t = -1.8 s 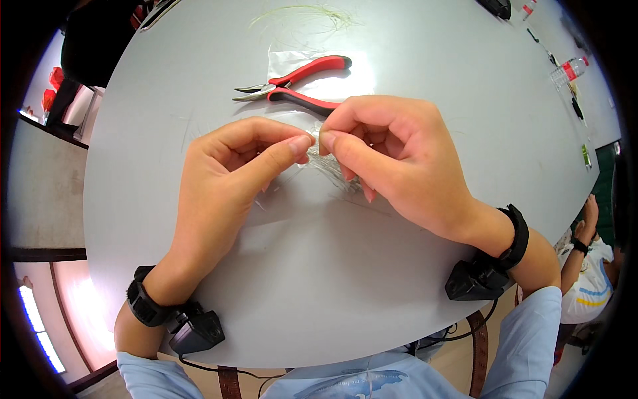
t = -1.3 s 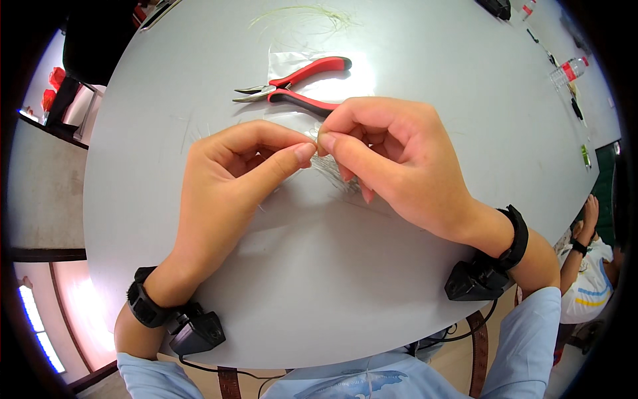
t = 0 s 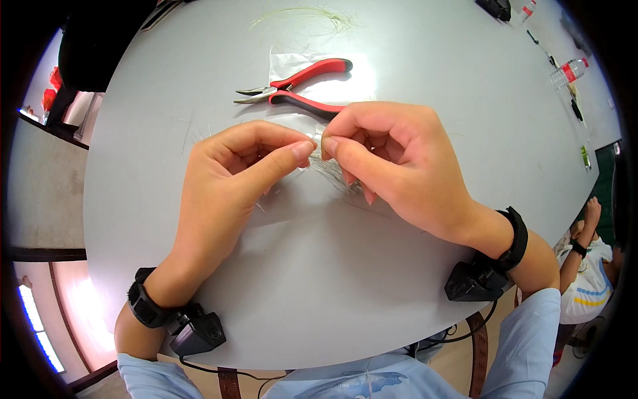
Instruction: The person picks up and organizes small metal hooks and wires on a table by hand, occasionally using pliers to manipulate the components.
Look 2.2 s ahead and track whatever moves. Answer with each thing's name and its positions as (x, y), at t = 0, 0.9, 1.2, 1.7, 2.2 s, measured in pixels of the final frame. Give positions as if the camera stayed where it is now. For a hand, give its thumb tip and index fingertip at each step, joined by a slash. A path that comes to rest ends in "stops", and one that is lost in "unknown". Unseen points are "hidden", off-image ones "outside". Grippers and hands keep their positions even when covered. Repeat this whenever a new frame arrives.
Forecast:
left hand: (303, 148)/(309, 150) (305, 154)/(308, 154) (303, 152)/(306, 149) (299, 156)/(300, 151) (292, 163)/(300, 153)

